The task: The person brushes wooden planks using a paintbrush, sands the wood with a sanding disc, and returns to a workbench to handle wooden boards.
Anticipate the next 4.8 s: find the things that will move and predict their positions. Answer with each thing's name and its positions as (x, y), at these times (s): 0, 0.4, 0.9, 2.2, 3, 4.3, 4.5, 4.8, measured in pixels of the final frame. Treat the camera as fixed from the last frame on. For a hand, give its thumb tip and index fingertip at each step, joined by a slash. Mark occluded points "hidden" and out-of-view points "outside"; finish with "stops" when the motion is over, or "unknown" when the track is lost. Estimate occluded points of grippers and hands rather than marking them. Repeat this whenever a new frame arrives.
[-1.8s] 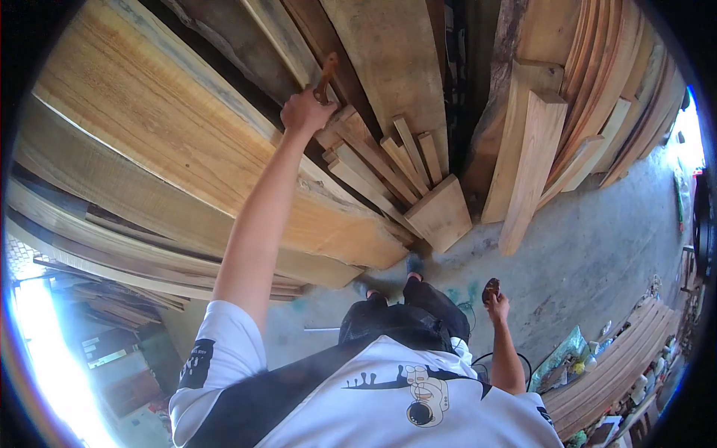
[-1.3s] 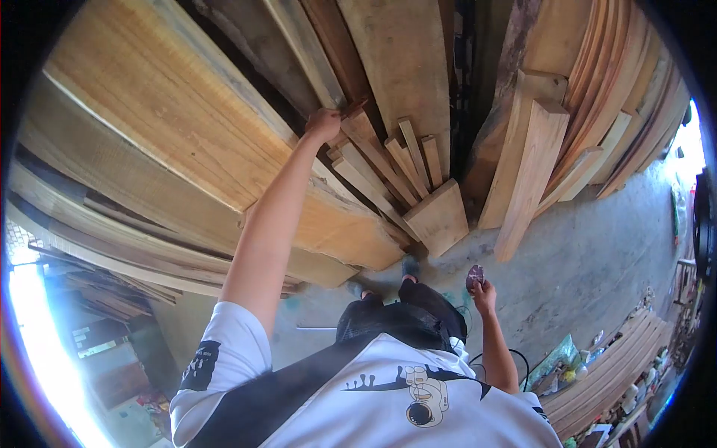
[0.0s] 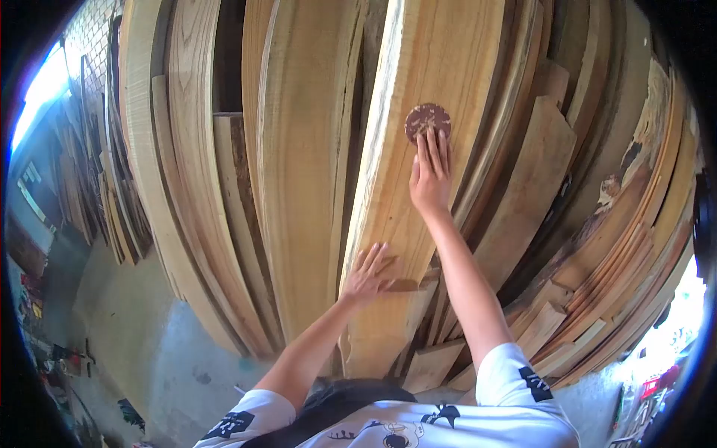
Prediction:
round reddish-brown sanding disc: (428, 123) (418, 116) hidden (393, 221) (392, 220) (405, 226) stops
left hand: (392, 280)/(397, 256) (391, 279)/(396, 256) (390, 280)/(396, 258) (386, 281)/(390, 265) (386, 278)/(396, 258) (408, 241)/(424, 218) (407, 235)/(422, 216) (398, 229)/(412, 212)
right hand: (410, 159)/(421, 134) (391, 115)/(428, 87) unknown

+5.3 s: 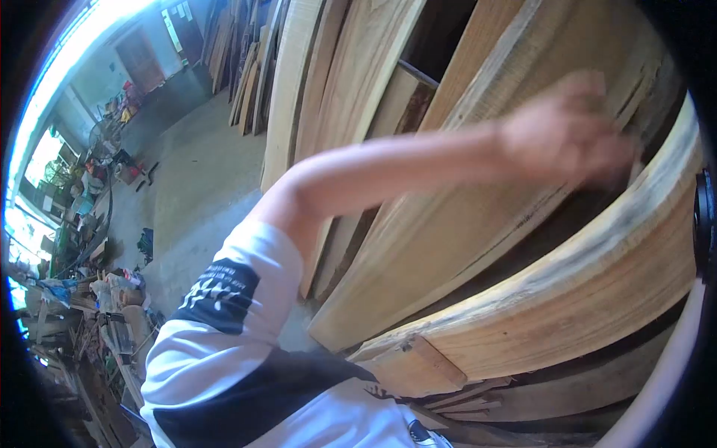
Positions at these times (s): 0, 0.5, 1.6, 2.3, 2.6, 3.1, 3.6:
round reddish-brown sanding disc: (611, 168) (596, 43) hidden (584, 98) (600, 47) (491, 125) (485, 116)
left hand: (600, 181)/(626, 162) (607, 56)/(599, 9) unknown

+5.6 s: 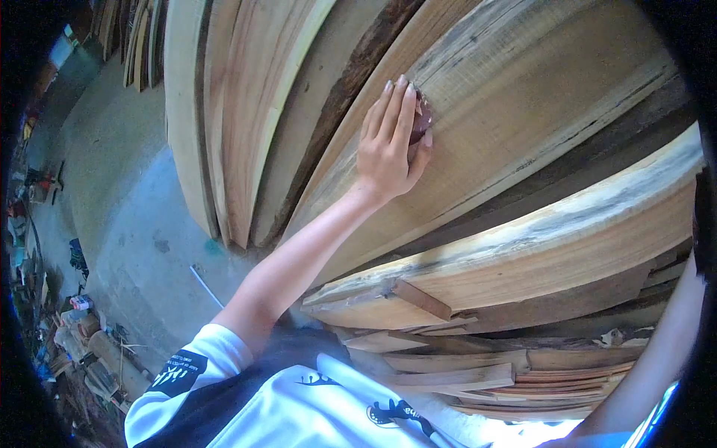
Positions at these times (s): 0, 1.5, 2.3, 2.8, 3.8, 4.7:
round reddish-brown sanding disc: (414, 116) (280, 284) (501, 316) (544, 293) (488, 309) (521, 305)
left hand: (424, 136)/(411, 90) (269, 282)/(273, 275) (607, 278)/(638, 267) (608, 269)/(638, 260) unknown

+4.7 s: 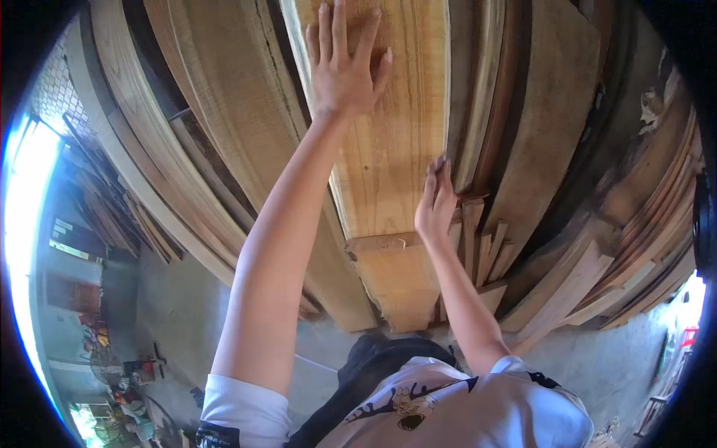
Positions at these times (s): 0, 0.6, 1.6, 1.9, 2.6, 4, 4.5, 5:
round reddish-brown sanding disc: (439, 170) (442, 171) (450, 116) (452, 110) (462, 95) stops
right hand: (431, 171)/(441, 160) (431, 167)/(444, 154) (450, 121)/(451, 101) (451, 121)/(450, 114) (453, 100)/(464, 109) stops

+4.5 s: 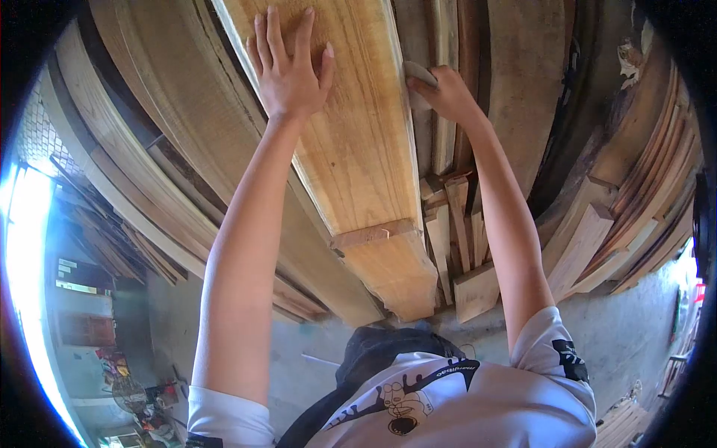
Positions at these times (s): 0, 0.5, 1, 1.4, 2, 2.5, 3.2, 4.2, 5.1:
round reddish-brown sanding disc: (420, 78) (415, 76) (413, 78) (424, 80) (414, 68) (415, 70) (413, 74) (412, 45) (416, 35)
right hand: (408, 82)/(421, 85) (411, 82)/(422, 86) (413, 86)/(423, 87) (416, 80)/(424, 83) (409, 75)/(421, 77) (409, 76)/(420, 80) (413, 77)/(420, 78) (406, 48)/(417, 54) (409, 37)/(422, 41)

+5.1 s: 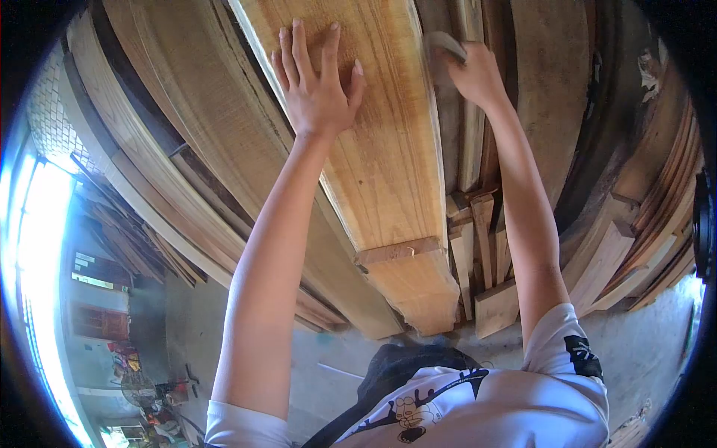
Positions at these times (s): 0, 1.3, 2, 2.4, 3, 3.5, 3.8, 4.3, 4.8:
round reddish-brown sanding disc: (444, 50) (436, 24) (425, 35) (437, 38) (432, 53) (425, 67) (421, 34) (489, 103) (438, 58)
right hand: (438, 53)/(450, 57) (423, 32)/(441, 35) (426, 42)/(436, 42) (427, 41)/(437, 46) (441, 45)/(447, 45) (422, 75)/(423, 64) (419, 45)/(416, 43) (497, 101)/(510, 88) (432, 60)/(427, 52)

